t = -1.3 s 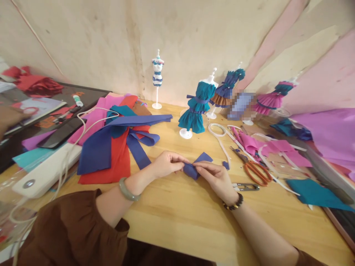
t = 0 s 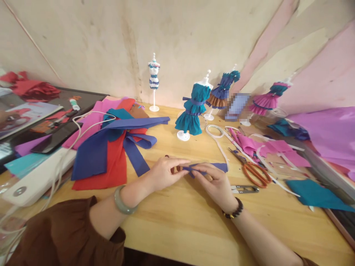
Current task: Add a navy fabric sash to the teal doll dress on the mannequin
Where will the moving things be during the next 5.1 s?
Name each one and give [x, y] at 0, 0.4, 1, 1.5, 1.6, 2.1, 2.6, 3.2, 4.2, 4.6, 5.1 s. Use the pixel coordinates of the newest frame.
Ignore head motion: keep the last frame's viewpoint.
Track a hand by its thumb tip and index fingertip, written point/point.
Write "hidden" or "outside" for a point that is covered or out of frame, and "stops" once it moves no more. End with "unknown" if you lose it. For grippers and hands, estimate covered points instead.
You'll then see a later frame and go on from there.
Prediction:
small navy fabric strip: [202, 167] [203, 167] [193, 170] [192, 170] [192, 169] [191, 170] [192, 169] [193, 171] [191, 172] stops
left hand: [188, 171]/[191, 164] [187, 170]/[189, 171] [184, 169]/[187, 169] [187, 170]/[189, 169] [188, 170]/[190, 168] [185, 169]/[188, 167] [185, 168]/[187, 170] [186, 172]/[188, 173] [185, 172]/[186, 174] [186, 173]/[187, 171] [186, 170]/[186, 167]

